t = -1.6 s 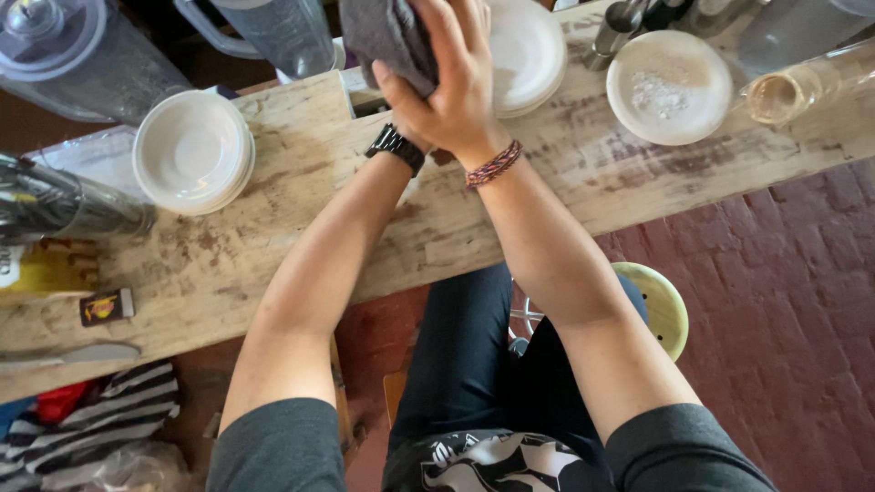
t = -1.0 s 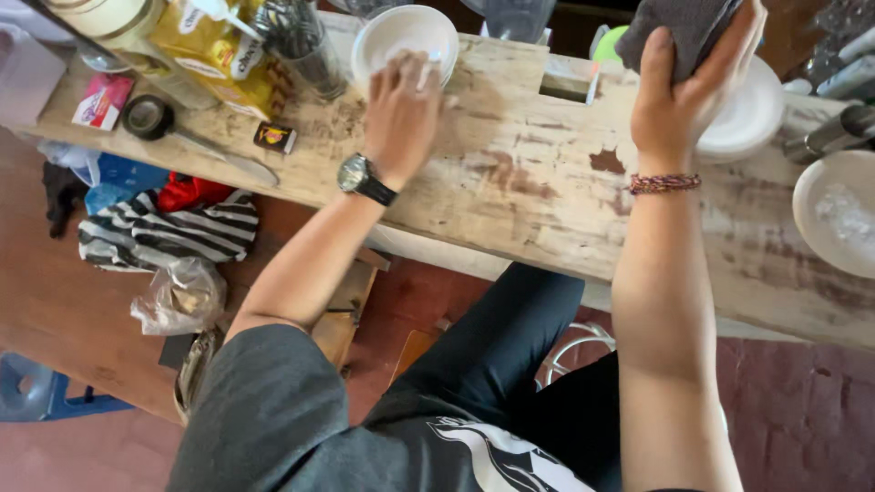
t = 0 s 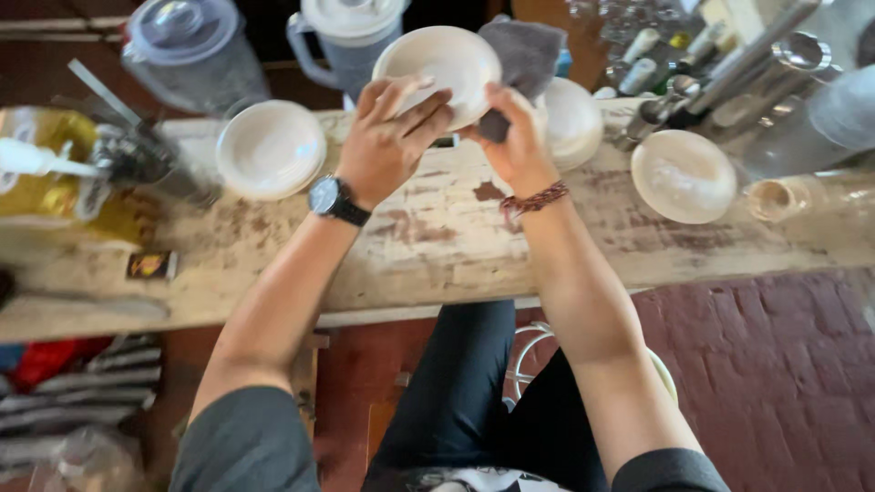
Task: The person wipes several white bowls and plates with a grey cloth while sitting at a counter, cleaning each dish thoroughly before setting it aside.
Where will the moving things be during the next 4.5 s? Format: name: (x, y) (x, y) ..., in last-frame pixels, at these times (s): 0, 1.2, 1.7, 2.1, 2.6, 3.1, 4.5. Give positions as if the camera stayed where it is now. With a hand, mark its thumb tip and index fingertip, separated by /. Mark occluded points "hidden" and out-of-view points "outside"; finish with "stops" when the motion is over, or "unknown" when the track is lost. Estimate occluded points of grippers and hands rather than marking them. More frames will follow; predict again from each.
grey cloth: (522, 61) (414, 95) (400, 114) (449, 84) (442, 82) (382, 120) (447, 89)
white shallow bowl: (437, 77) (483, 97) (414, 97) (450, 119) (463, 116) (428, 98) (453, 116)
left hand: (431, 128)/(446, 112) (415, 127)/(409, 76) (346, 111)/(352, 69) (384, 128)/(382, 85) (407, 133)/(395, 74) (369, 125)/(362, 67) (394, 135)/(385, 81)
right hand: (493, 83)/(480, 81) (407, 135)/(406, 87) (408, 167)/(388, 138) (437, 132)/(436, 88) (417, 126)/(431, 73) (385, 165)/(381, 130) (438, 126)/(468, 63)

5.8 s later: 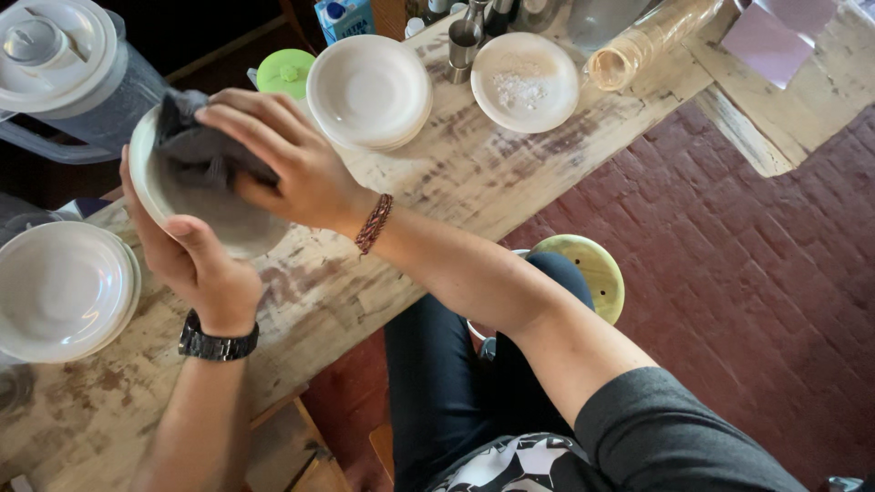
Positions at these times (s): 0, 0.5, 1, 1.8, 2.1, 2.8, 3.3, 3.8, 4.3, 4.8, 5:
grey cloth: (205, 141) (226, 120) (196, 198) (179, 196) (203, 144) (199, 173) (239, 227) (269, 212) (237, 209) (203, 206) (212, 207)
white shallow bowl: (208, 180) (209, 181) (168, 170) (173, 170) (181, 181) (66, 183) (287, 53) (356, 60) (369, 69) (375, 68) (380, 74)
left hand: (167, 229)/(139, 156) (164, 228)/(135, 159) (113, 225)/(97, 156) (132, 234)/(103, 160) (133, 232)/(101, 167) (9, 251)/outside (196, 30)/(202, 23) (327, 3)/(323, 12) (343, 23)/(330, 27) (356, 25)/(335, 31) (365, 35)/(347, 33)
right hand: (240, 177)/(201, 117) (255, 153)/(230, 85) (245, 228)/(192, 186) (224, 230)/(177, 174) (243, 182)/(201, 124) (240, 194)/(191, 149) (259, 240)/(209, 206) (260, 237)/(217, 195) (254, 234)/(221, 198) stops

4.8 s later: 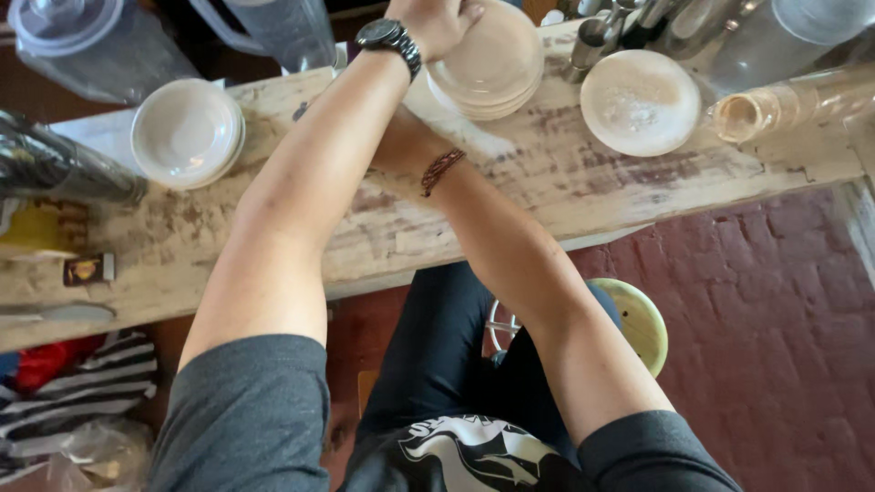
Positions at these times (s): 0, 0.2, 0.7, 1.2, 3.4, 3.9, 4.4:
grey cloth: (299, 112) (306, 117) (304, 127) (316, 126) (352, 129) (358, 64) (277, 46)
white shallow bowl: (485, 52) (487, 59) (484, 60) (467, 73) stops
white shallow bowl: (186, 131) (186, 131) (186, 131) (186, 131) hidden (308, 87) (285, 26)
left hand: (483, 8)/(463, 8) (487, 19)/(473, 14) (484, 27)/(474, 4) (529, 118)/(533, 1) unknown
right hand: (331, 148)/(319, 116) (329, 149)/(316, 118) (324, 170)/(301, 111) (324, 143)/(307, 105) (358, 135)/(354, 98) (354, 79)/(369, 29) (298, 78)/(260, 15)

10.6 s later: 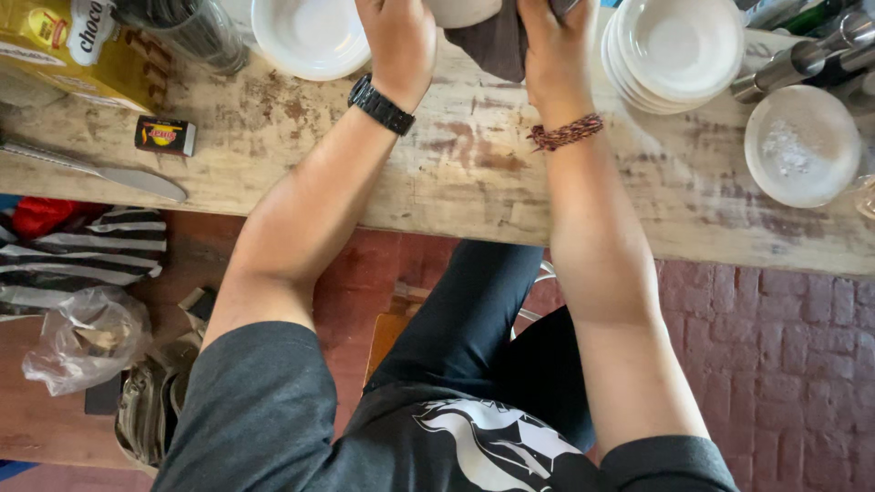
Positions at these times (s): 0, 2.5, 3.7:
grey cloth: (495, 41) (397, 29) (361, 127)
right hand: outside (446, 89)/(448, 17) (547, 398)/(594, 391)

